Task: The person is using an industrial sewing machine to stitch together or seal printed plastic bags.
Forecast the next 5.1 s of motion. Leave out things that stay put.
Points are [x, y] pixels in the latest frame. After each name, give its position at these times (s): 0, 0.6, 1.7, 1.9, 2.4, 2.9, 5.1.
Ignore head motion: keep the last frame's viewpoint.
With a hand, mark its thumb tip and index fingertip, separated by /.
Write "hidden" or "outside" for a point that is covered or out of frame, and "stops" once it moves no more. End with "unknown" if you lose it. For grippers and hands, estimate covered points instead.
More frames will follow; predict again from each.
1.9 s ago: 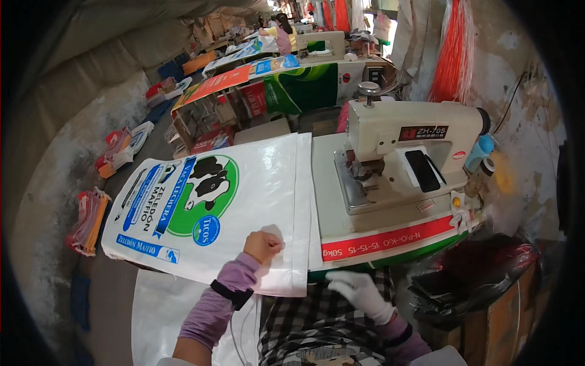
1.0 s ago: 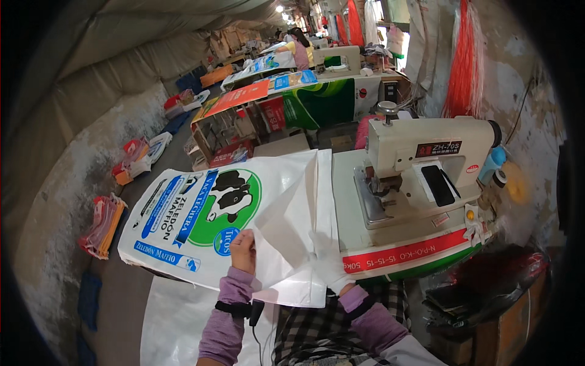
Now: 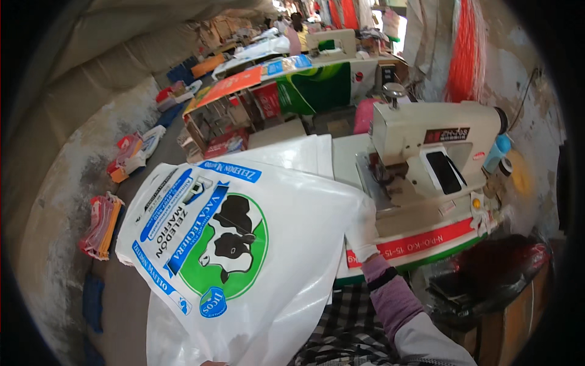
white woven bag with cow print: [233, 252] [231, 262] [322, 225] [314, 196] [304, 250] [322, 233] [312, 248]
left hand: outside [163, 206]/[164, 196] [333, 269]/[326, 255] [275, 198]/[273, 194] outside/[349, 364] [375, 298]/[376, 295] outside
right hand: [351, 212]/[355, 202] [337, 340]/[321, 332] [390, 290]/[392, 275] [386, 238]/[386, 228] [352, 284]/[341, 278] [380, 330]/[389, 308] [364, 260]/[365, 249]

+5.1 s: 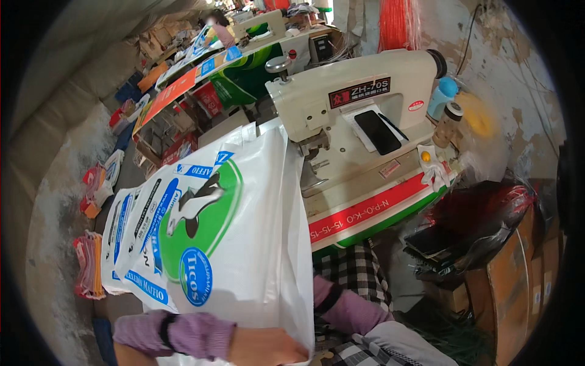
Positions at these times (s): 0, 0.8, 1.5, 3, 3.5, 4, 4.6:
white woven bag with cow print: [224, 242] [230, 215] [222, 227] [186, 219] [204, 240] [133, 307] [146, 357]
left hand: outside [281, 250]/[295, 248] [261, 359]/[258, 348] [160, 230]/[155, 230] [113, 191]/[113, 193] [75, 355]/[76, 338] outside
right hand: [301, 239]/[297, 227] [340, 302]/[336, 288] [285, 248]/[279, 238] [276, 304]/[275, 292] [367, 333]/[364, 313] [253, 358]/[239, 352] [203, 296]/[190, 289]

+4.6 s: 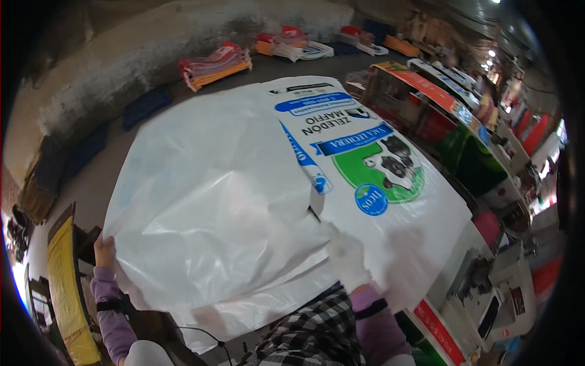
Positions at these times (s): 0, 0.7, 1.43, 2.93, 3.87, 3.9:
white woven bag with cow print: [215, 210] [233, 248] [236, 248] [267, 238] stops
white woven bag with cow print: [375, 169] [375, 169] [375, 169] [387, 187] [396, 186] [395, 187]
left hand: [111, 240]/[113, 229] [177, 323]/[176, 323] [177, 332]/[177, 331] [393, 277]/[391, 274] [391, 247]/[391, 248] [392, 243]/[391, 244]
right hand: [332, 247]/[332, 230] [341, 273]/[343, 262] [335, 264]/[339, 260] [396, 330]/[398, 323] [413, 271]/[430, 260] [410, 272]/[428, 259]

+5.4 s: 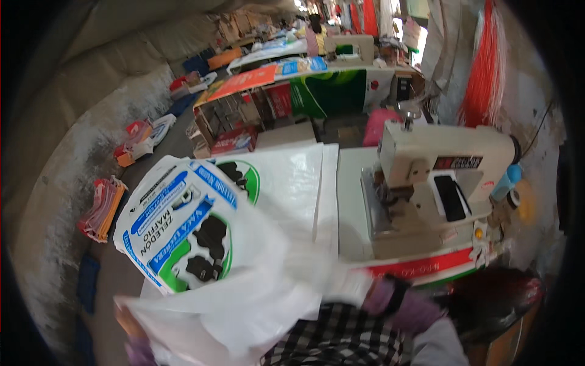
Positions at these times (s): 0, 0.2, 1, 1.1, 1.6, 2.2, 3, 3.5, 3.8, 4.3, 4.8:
white woven bag with cow print: [215, 265] [197, 277] [292, 258] [300, 246] [267, 205] [291, 266] [286, 217] [266, 269] [295, 287] [286, 242] [303, 228]
left hand: [127, 304]/[129, 297] [127, 189]/[128, 178] [354, 194]/[358, 191] [350, 248]/[348, 240] [237, 290]/[240, 281] outside [347, 303]/[355, 301] outside outside [299, 216]/[295, 209] [294, 357]/[313, 348]
right hand: [296, 275]/[292, 271] [281, 335]/[279, 318] [381, 338]/[380, 328] [377, 326]/[378, 316] [371, 240]/[370, 232] [357, 317]/[360, 292] [363, 262]/[367, 258] [393, 287]/[399, 271] [338, 362]/[333, 350] [354, 314]/[359, 311] [346, 311]/[348, 310]

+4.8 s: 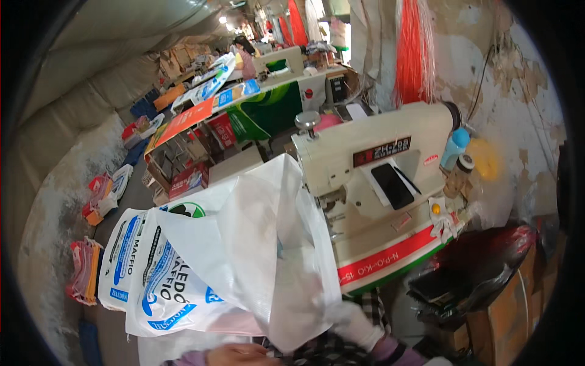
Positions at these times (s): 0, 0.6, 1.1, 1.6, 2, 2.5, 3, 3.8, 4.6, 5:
white woven bag with cow print: [238, 256] [234, 295] [154, 310] [147, 342] outside outside outside outside stops
white woven bag with cow print: [128, 252] [128, 252] [128, 252] [128, 252] [128, 252] [128, 252] [128, 252] [178, 263] [173, 258] [179, 276]
left hand: outside/[278, 361] [148, 231]/[150, 228] unknown
right hand: [323, 322]/[325, 320] outside/[424, 344] [295, 340]/[289, 336] [228, 303]/[216, 281] [224, 328]/[224, 328] [256, 317]/[247, 312] [271, 327]/[262, 320] [289, 339]/[283, 333] [255, 296]/[259, 291] outside

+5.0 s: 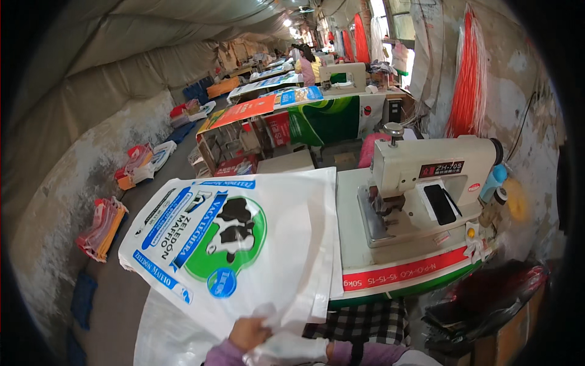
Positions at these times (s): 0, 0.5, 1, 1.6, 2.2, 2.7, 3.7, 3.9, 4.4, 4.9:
white woven bag with cow print: [229, 247] [232, 272] [220, 295] [309, 267] [296, 239] [281, 271] [305, 240] [298, 244] [285, 263] [294, 261]
left hand: [272, 329]/[268, 319] outside [173, 205]/[179, 199] [355, 208]/[363, 206] [301, 225]/[296, 212] outside/[360, 361] [334, 283]/[343, 274] [324, 337]/[330, 329] outside outside
right hand: [271, 359]/[268, 355] [347, 236]/[351, 217] [323, 335]/[316, 326] [397, 348]/[396, 339] [380, 268]/[380, 252] [320, 283]/[312, 276] [380, 304]/[383, 288] [399, 295]/[392, 289] [343, 289]/[342, 278] [370, 307]/[382, 281]

